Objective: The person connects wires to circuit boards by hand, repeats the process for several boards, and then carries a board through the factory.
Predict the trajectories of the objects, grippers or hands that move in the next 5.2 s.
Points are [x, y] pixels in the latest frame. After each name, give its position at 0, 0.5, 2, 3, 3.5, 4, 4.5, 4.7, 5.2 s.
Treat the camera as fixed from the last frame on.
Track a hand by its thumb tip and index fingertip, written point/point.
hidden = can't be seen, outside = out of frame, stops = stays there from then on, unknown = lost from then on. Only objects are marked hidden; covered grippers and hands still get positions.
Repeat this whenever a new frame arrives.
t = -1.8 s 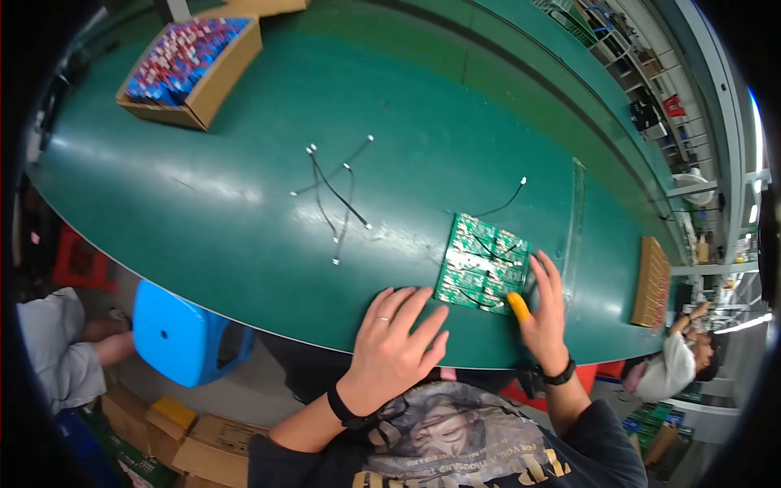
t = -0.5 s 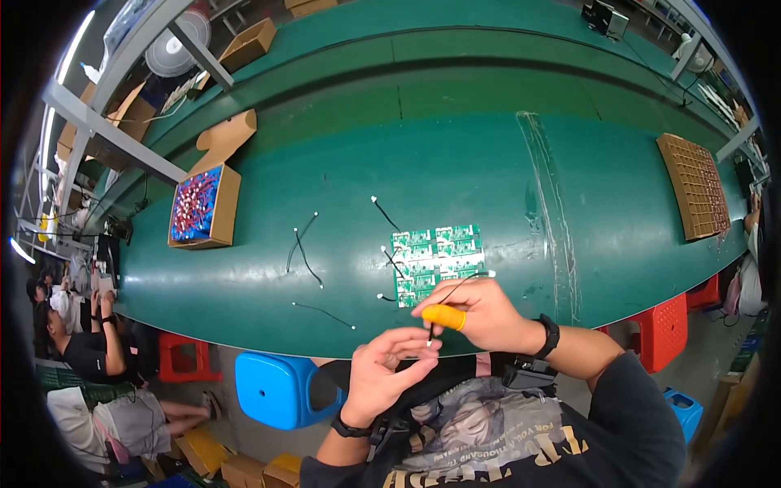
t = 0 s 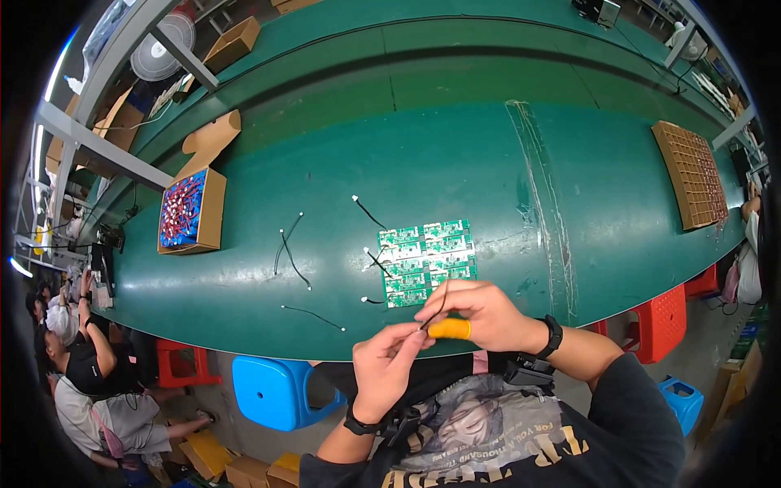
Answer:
black wire with white connectors: [445, 290] [471, 272] [462, 219] [470, 190] [501, 203] [520, 222] [504, 217] [483, 201] [479, 194]
left hand: [419, 335]/[421, 326] [429, 327]/[430, 316] [473, 333]/[470, 296] unknown
right hand: [432, 324]/[421, 317] [440, 322]/[430, 313] [453, 227]/[444, 222] [453, 222]/[446, 218] [472, 248]/[466, 241] [486, 253]/[484, 244] [470, 244]/[468, 234] [454, 232]/[448, 224] [452, 228]/[447, 219]

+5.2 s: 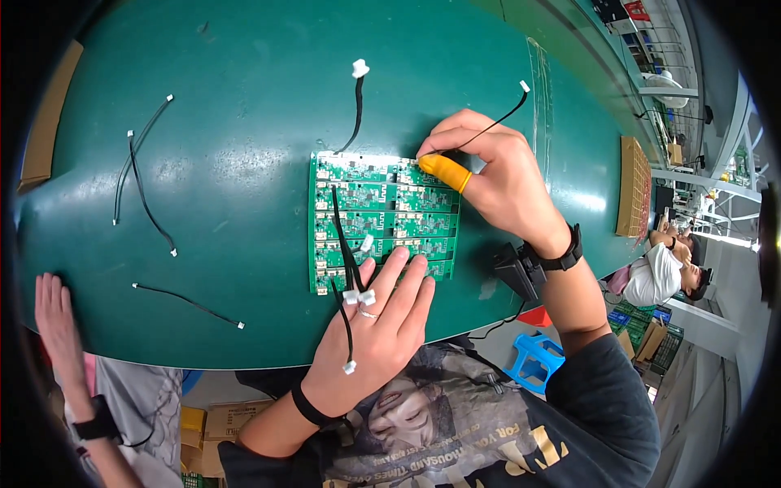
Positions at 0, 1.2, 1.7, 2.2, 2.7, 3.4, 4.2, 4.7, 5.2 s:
black wire with white connectors: [481, 133] [457, 348] [471, 326] [490, 327] [458, 294] [545, 173] [436, 93] [421, 97] [414, 102]
left hand: [411, 318]/[423, 285] [368, 336]/[373, 322] [365, 347]/[352, 348] [379, 322]/[378, 319] [396, 316]/[396, 307] [405, 306]/[409, 263] [409, 306]/[417, 264] [410, 308]/[418, 266] [406, 304]/[417, 264]
right hand: [430, 168]/[425, 152] [467, 342]/[460, 333] [457, 367]/[452, 358] [418, 330]/[407, 320] [424, 316]/[424, 310] [523, 209]/[496, 222] [427, 166]/[420, 154] [433, 167]/[421, 154] [426, 167]/[410, 150]

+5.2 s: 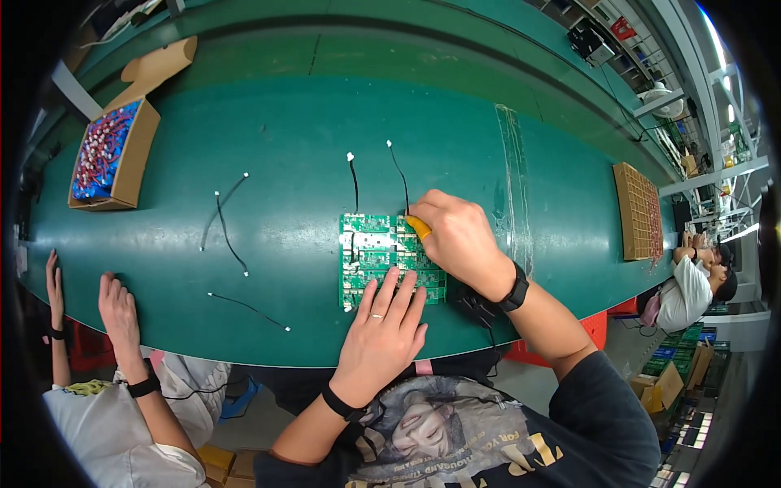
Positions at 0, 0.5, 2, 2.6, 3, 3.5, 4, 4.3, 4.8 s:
black wire with white connectors: [249, 307] [249, 307] [410, 354] [473, 306] [451, 206] [443, 221] [439, 226] [431, 221] [429, 196]
left hand: [419, 328]/[424, 294] [225, 306]/[221, 289] [393, 356]/[400, 344] [402, 325]/[403, 320] [416, 324]/[416, 297] [418, 327]/[421, 299] stops
right hand: [425, 222]/[412, 212] [458, 255]/[449, 241] [413, 361]/[404, 369] [421, 328]/[411, 319] [425, 237]/[421, 229] [424, 241]/[417, 233] [425, 237]/[416, 230] stops

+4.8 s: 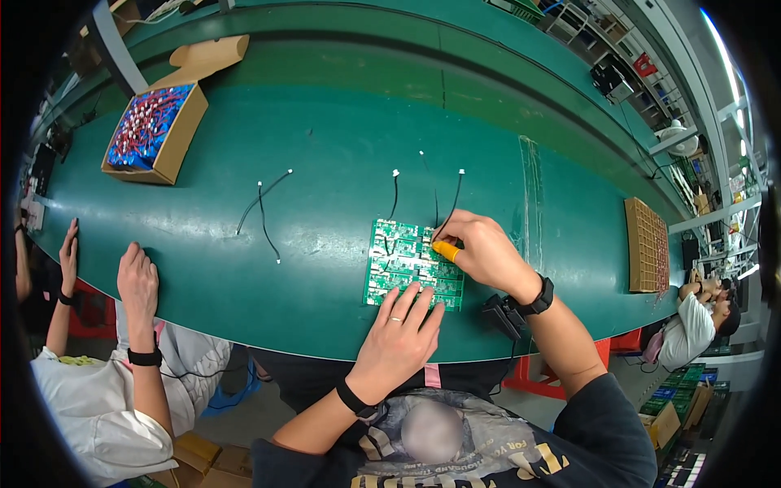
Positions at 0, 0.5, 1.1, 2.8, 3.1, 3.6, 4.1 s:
black wire with white connectors: [454, 207] [453, 219] stops
black wire with white connectors: [259, 198] [259, 198] [259, 198] [470, 341] [474, 305] [467, 307] [459, 306]
left hand: [432, 331]/[437, 306] [435, 333]/[440, 308] [288, 297]/[284, 282] [412, 353]/[410, 339] [425, 356]/[424, 336] [417, 342]/[420, 331] [416, 338]/[420, 321]
right hand: [446, 247]/[438, 241] [457, 247]/[442, 239] [488, 253]/[483, 243] [447, 358]/[439, 346] [438, 343]/[433, 336] [434, 337]/[428, 328] [438, 327]/[432, 319]

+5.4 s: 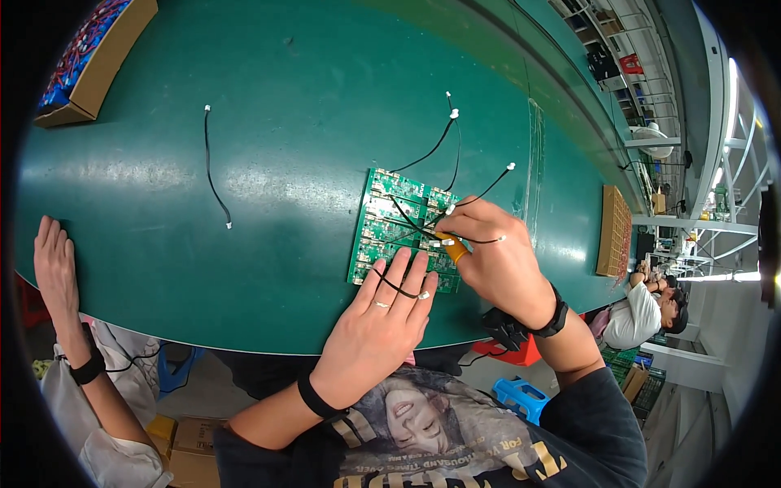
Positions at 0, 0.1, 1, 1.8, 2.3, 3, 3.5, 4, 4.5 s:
black wire with white connectors: [471, 239] [470, 239] [474, 237] [477, 217] [471, 215] stops
black wire with white connectors: [209, 171] [209, 171] [209, 171] [209, 171] [209, 171] [199, 265] [433, 356] [503, 327] [490, 308]
right hand: [460, 242]/[441, 226] [463, 243]/[441, 227] [471, 241]/[445, 225] [458, 260]/[455, 240] [441, 263]/[435, 245] [461, 319]/[463, 306] [432, 343]/[424, 328] [448, 345]/[447, 335] [429, 331]/[423, 317]

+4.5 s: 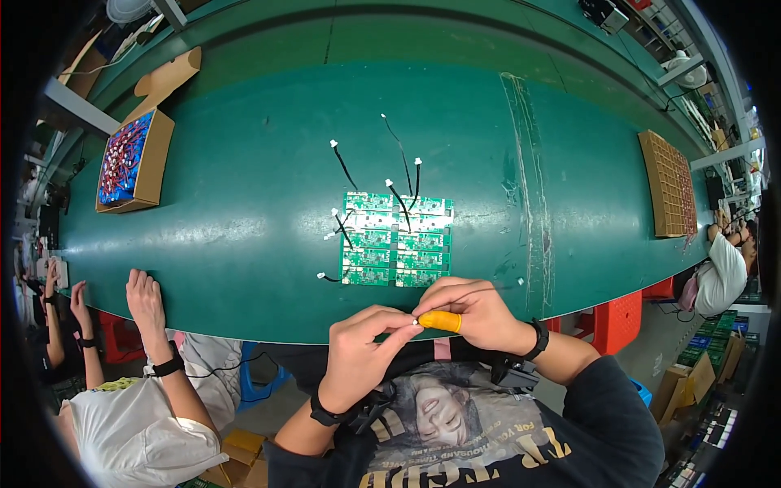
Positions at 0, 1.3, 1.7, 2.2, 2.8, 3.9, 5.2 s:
green circuit board panel: [395, 240] [395, 240] [395, 240] [395, 240] [395, 237] [331, 478] outside
black wire with white connectors: [402, 150] [402, 150] [402, 150] [402, 150] [400, 149] [276, 487] hidden
black wire with white connectors: [471, 293] [455, 270] [452, 277] [451, 277] [412, 283] hidden hidden
left hand: [413, 327]/[409, 317] [424, 310]/[421, 281] [425, 312]/[421, 284] [421, 311]/[423, 279] [346, 251]/[339, 247] [341, 487]/[338, 475] outside
right hand: [425, 321]/[413, 308] [444, 259]/[425, 246] [449, 264]/[423, 247] [447, 265]/[424, 245] [440, 300]/[451, 246] [453, 275]/[437, 216] [173, 480]/[180, 476]

